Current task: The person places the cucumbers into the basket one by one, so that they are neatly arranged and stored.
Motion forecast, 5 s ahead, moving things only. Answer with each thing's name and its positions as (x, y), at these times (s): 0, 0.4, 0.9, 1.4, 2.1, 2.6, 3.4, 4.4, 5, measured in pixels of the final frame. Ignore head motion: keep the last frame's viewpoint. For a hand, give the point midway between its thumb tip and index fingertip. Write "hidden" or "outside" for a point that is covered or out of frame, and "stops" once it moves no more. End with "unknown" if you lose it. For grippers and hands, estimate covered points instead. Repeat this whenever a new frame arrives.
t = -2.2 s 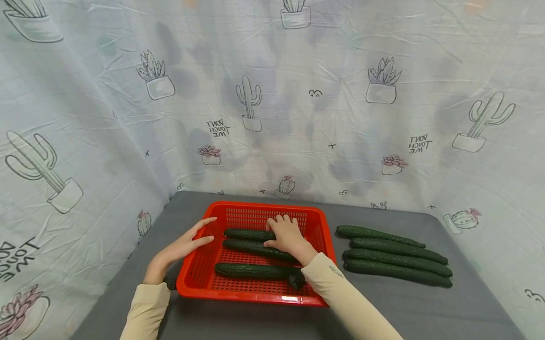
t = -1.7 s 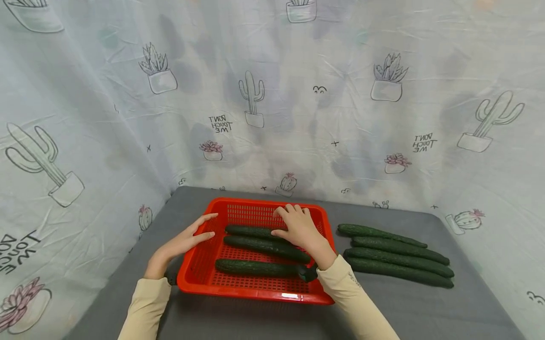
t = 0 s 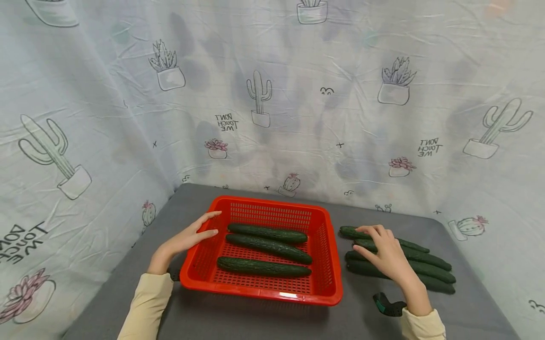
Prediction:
dark green cucumber: (401, 275) (401, 275) (401, 275) (401, 275) (402, 274) (401, 271) (402, 258) (405, 251) (376, 238)
right hand: (354, 242) (372, 256) (386, 266) (388, 274) (389, 277) (390, 272) (391, 258) (386, 246) (363, 239)

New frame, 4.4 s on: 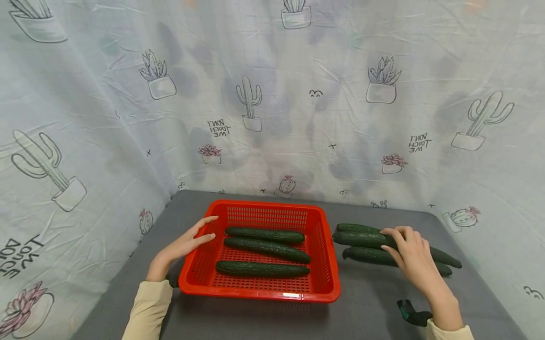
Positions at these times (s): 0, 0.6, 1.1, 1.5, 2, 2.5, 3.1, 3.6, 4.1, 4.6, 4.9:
dark green cucumber: (398, 246) (369, 234) (329, 235) (304, 237) (282, 238) (271, 241) (271, 248) (270, 256) stops
right hand: (380, 242) (357, 236) (316, 238) (292, 238) (266, 238) (254, 242) (255, 250) (260, 254) (271, 246) (288, 241) (299, 242)

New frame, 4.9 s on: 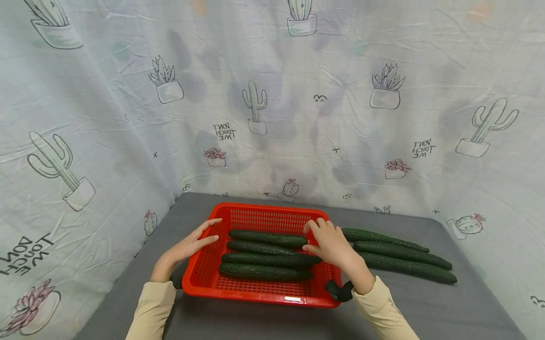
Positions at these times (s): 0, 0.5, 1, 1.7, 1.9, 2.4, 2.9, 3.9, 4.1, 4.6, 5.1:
dark green cucumber: (403, 264) (403, 264) (403, 264) (403, 264) (403, 264) (401, 264) (401, 264) (400, 266) (399, 262) (403, 253) (405, 247)
right hand: (303, 245) (327, 248) (350, 253) (383, 263) (391, 267) (398, 267) (398, 268) (395, 268) (395, 263) (400, 254) (402, 248)

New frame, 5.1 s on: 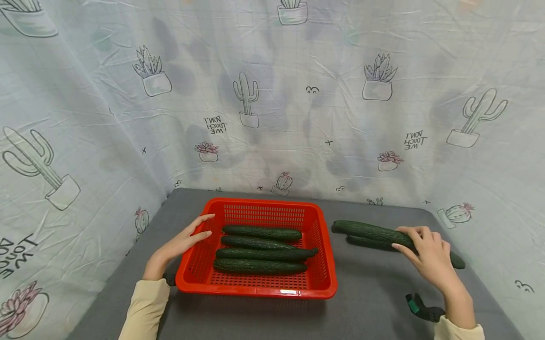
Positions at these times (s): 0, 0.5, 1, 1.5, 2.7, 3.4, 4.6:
dark green cucumber: (398, 239) (386, 239) (363, 239) (343, 246) (285, 254) (265, 262) (265, 273)
right hand: (394, 239) (380, 241) (357, 243) (338, 248) (282, 255) (258, 262) (258, 276)

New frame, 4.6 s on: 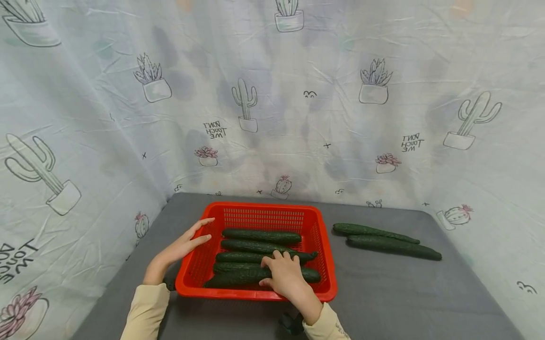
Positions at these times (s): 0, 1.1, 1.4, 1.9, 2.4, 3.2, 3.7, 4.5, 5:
right hand: (257, 280) (262, 269) (270, 267) (289, 261) (305, 250) (347, 241) (366, 244) (379, 246) (377, 246)

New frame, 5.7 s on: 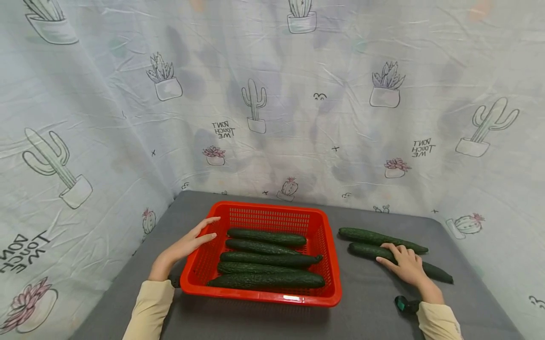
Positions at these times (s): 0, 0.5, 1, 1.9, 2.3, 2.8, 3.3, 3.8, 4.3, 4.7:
dark green cucumber: (400, 259) (393, 255) (388, 241) (371, 220) (351, 216) (326, 216) (309, 218) (289, 221) (275, 224) (271, 231)
right hand: (379, 255) (369, 250) (364, 236) (345, 214) (325, 213) (300, 214) (284, 216) (265, 219) (250, 222) (248, 228)

